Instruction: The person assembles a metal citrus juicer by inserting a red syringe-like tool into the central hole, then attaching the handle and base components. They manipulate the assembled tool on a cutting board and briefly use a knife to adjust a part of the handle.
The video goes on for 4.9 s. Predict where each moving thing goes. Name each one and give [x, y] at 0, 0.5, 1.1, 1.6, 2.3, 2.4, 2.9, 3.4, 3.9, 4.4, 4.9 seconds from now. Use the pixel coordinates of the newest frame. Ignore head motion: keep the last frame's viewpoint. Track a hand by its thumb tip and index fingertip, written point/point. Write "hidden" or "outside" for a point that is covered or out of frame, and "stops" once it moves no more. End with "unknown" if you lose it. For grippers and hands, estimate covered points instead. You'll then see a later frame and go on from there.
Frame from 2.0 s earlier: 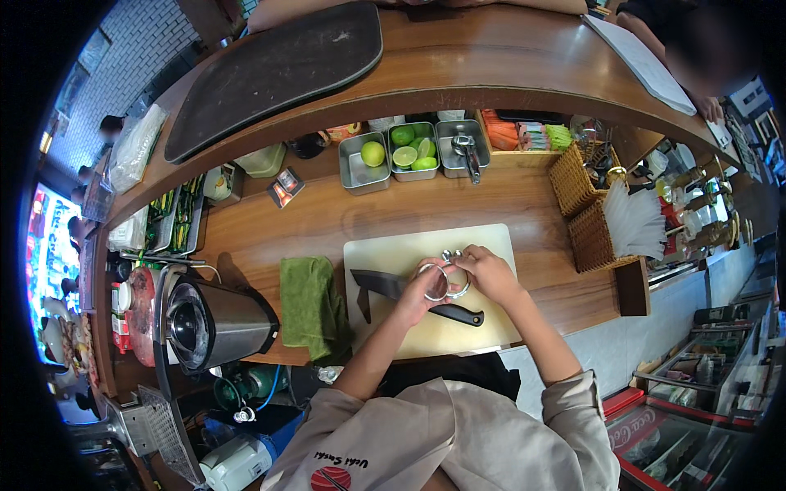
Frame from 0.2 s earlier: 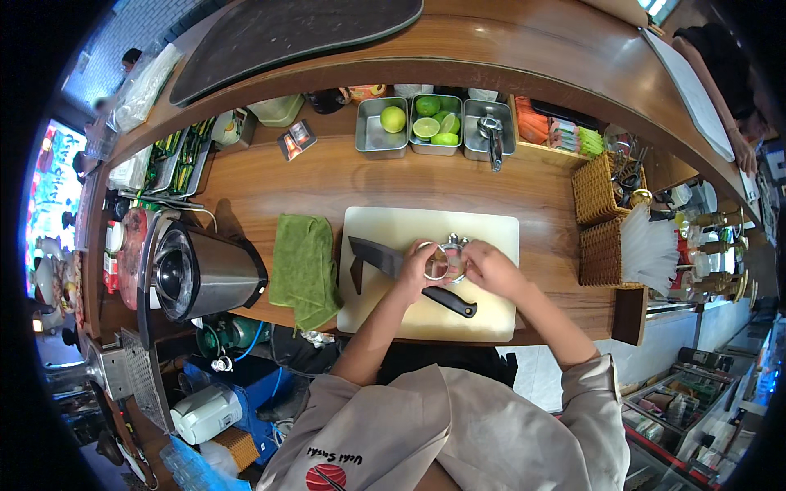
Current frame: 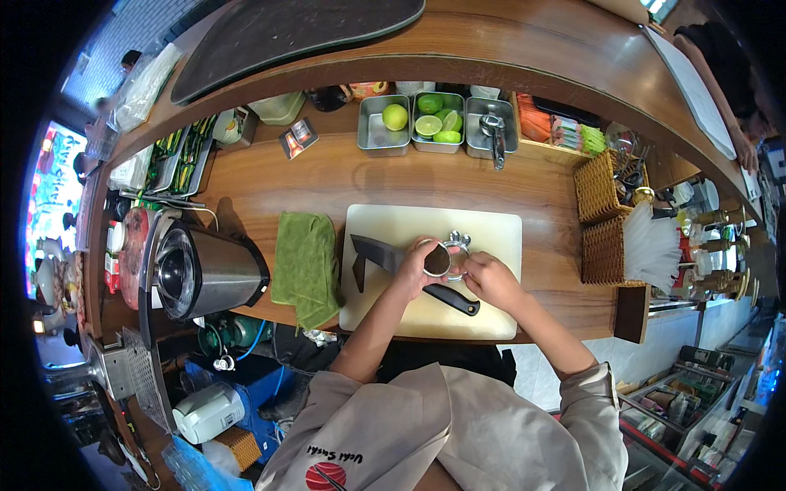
right hand: [468, 278]/[467, 272] [465, 278]/[461, 270] [446, 279]/[447, 272] [441, 276]/[445, 269] [467, 268]/[472, 259] [469, 270]/[475, 261] [457, 283]/[468, 268] [468, 268]/[477, 263] [467, 276]/[475, 270] [456, 279]/[466, 276] [466, 271]/[471, 269]

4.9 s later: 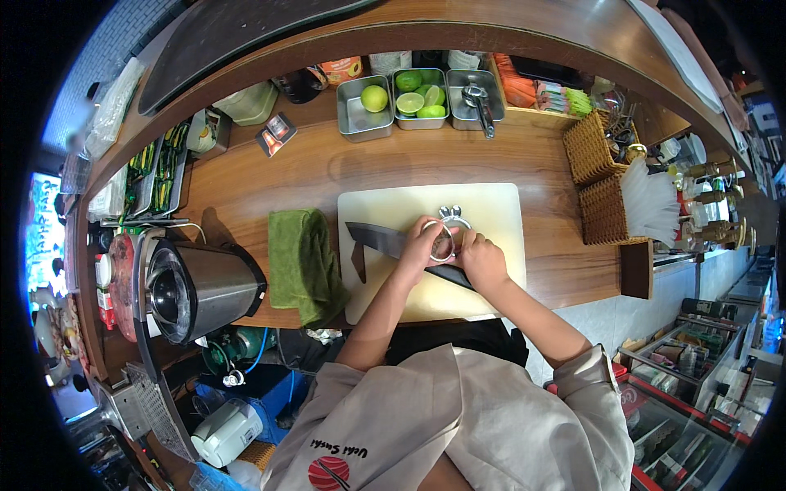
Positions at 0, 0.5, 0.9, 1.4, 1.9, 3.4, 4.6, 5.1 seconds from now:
small round mirror disc: [438, 241] [439, 241] [439, 241] [441, 243] [441, 243] [437, 242] [431, 248] [426, 230]
right hand: [467, 246]/[472, 244] [471, 236]/[480, 230] [469, 248]/[473, 241] [472, 252]/[476, 244] [468, 246]/[473, 242] [448, 229]/[452, 221] [452, 229]/[454, 215] [465, 223]/[468, 217]

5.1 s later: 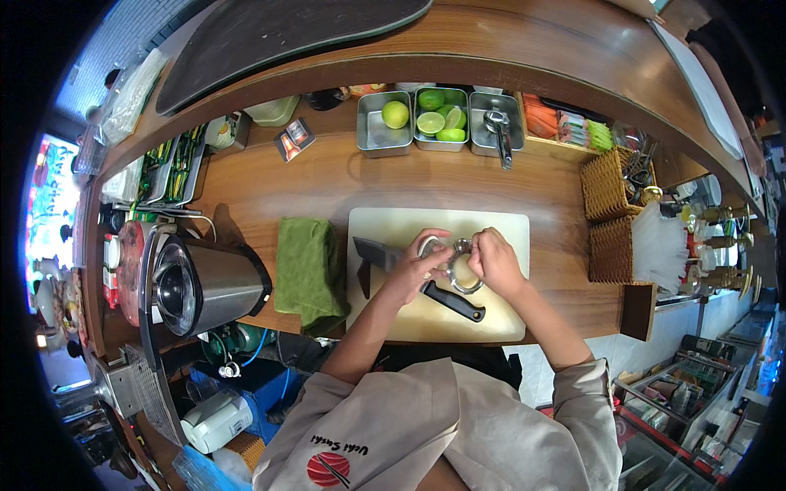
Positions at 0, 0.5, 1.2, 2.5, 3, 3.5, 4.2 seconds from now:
hinged chrome ring frame with ears: [464, 270] [478, 275] [495, 301] [494, 283] [487, 277] [497, 294] [473, 291]
small round mirror disc: [434, 254] [433, 254] [449, 246] stops
left hand: [448, 253]/[448, 237] [443, 249]/[441, 240] [468, 284]/[484, 284] [484, 306]/[483, 298] [478, 310]/[480, 299] [469, 301]/[476, 299] [461, 287]/[453, 280]
right hand: [473, 250]/[477, 245] [492, 277]/[500, 271] [511, 279]/[511, 270] [503, 286]/[511, 270] [500, 291]/[511, 281] [509, 285]/[517, 271] [485, 299]/[488, 289]

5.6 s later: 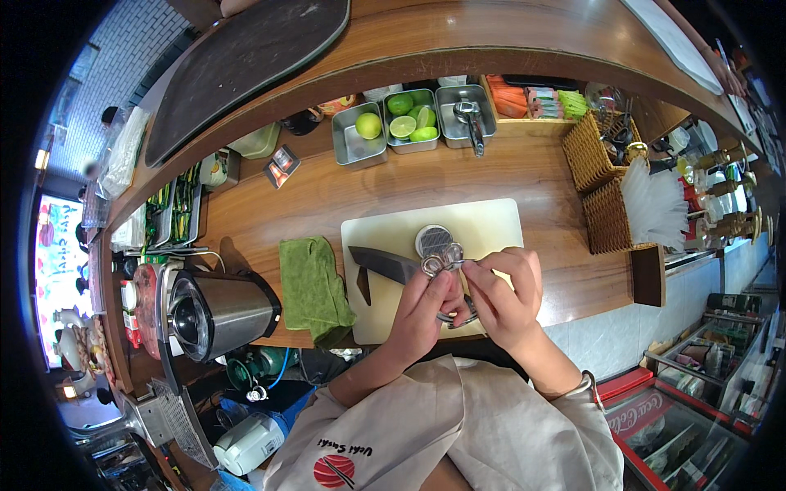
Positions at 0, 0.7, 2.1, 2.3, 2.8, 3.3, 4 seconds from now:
hinged chrome ring frame with ears: [454, 285] [447, 279] [463, 288] [464, 288] [465, 288] [471, 295] [446, 288]
left hand: [440, 271]/[455, 281] [434, 268]/[452, 266] [448, 280]/[468, 268] [447, 278]/[466, 271] [453, 280]/[464, 283] [446, 283]/[448, 302] [412, 260]/[421, 289]
right hand: [471, 278]/[472, 266] [458, 277]/[460, 257] [469, 286]/[466, 274] [468, 286]/[463, 272] [462, 287]/[463, 275] [470, 287]/[477, 278] [496, 263]/[500, 248]

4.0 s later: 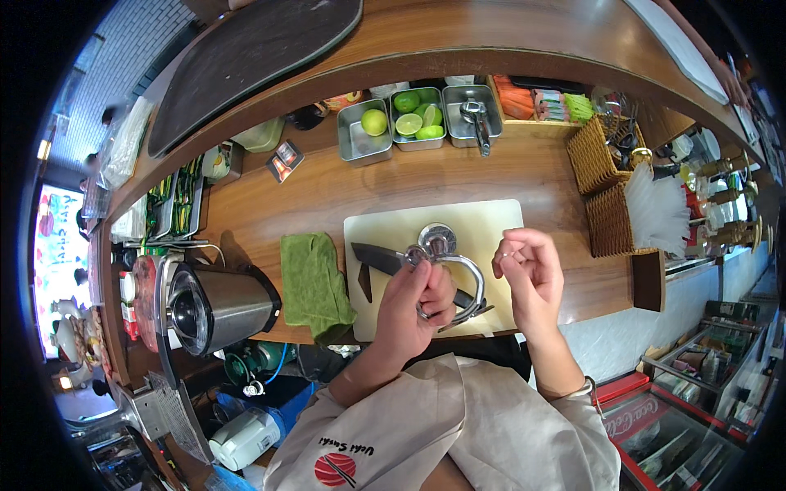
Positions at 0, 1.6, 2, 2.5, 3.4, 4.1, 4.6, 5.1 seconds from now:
hinged chrome ring frame with ears: [451, 287] [299, 401] [317, 422] [299, 445] [332, 363] [427, 311] [311, 254] [368, 237]
black-handled kitchen knife: [399, 268] [399, 268] [399, 268] [399, 268] [399, 268] [399, 268] [413, 269] [488, 242]
left hand: [417, 258]/[426, 287] [304, 407]/[313, 407] [307, 427]/[315, 428] [292, 455]/[299, 455] [311, 356]/[322, 352] [417, 317]/[408, 313] [291, 270]/[297, 249] [338, 258]/[340, 229]
right hand: [500, 263]/[506, 248] [302, 384]/[297, 381] [279, 375]/[277, 373] [296, 375]/[295, 375] [329, 343]/[315, 339] [438, 308]/[443, 306] [434, 295]/[447, 279] [521, 303]/[544, 295]

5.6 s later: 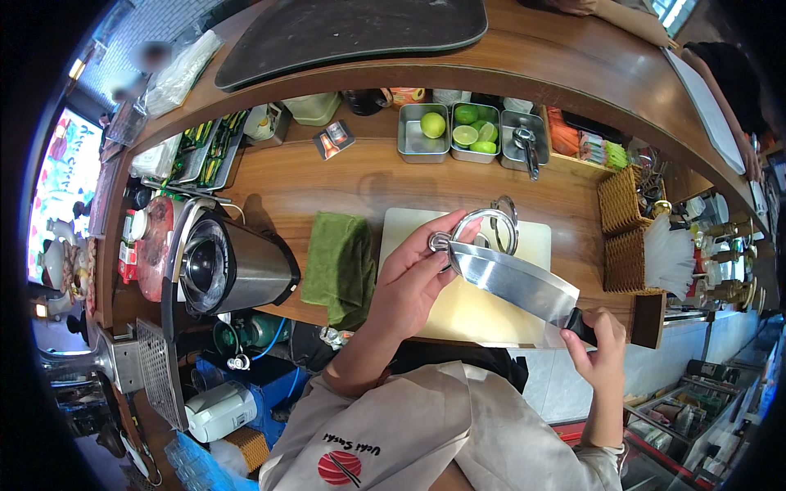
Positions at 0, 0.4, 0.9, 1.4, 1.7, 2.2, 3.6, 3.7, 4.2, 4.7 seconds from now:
hinged chrome ring frame with ears: [483, 236] [485, 237] [480, 231] [472, 227] [466, 236] [463, 232] [465, 247] [452, 239] [450, 228] [450, 223]
black-handled kitchen knife: [524, 287] [526, 288] [519, 286] [508, 285] [506, 285] [501, 280] [521, 259] [539, 255] [483, 278] [480, 286]
left hand: [444, 253]/[458, 215] [444, 252]/[459, 214] [440, 248]/[450, 210] [440, 248]/[443, 211] [425, 242]/[433, 233] [427, 234]/[426, 236] [426, 240]/[424, 241] [422, 241]/[419, 244] [415, 236]/[409, 240] [418, 235]/[410, 239]
right hand: [562, 332]/[585, 323] [562, 336]/[585, 328] [554, 335]/[577, 330] [542, 335]/[564, 333] [537, 333]/[559, 331] [531, 328]/[552, 326] [537, 311]/[552, 316] [550, 305]/[563, 311] [512, 330]/[532, 330] [515, 333]/[533, 334]

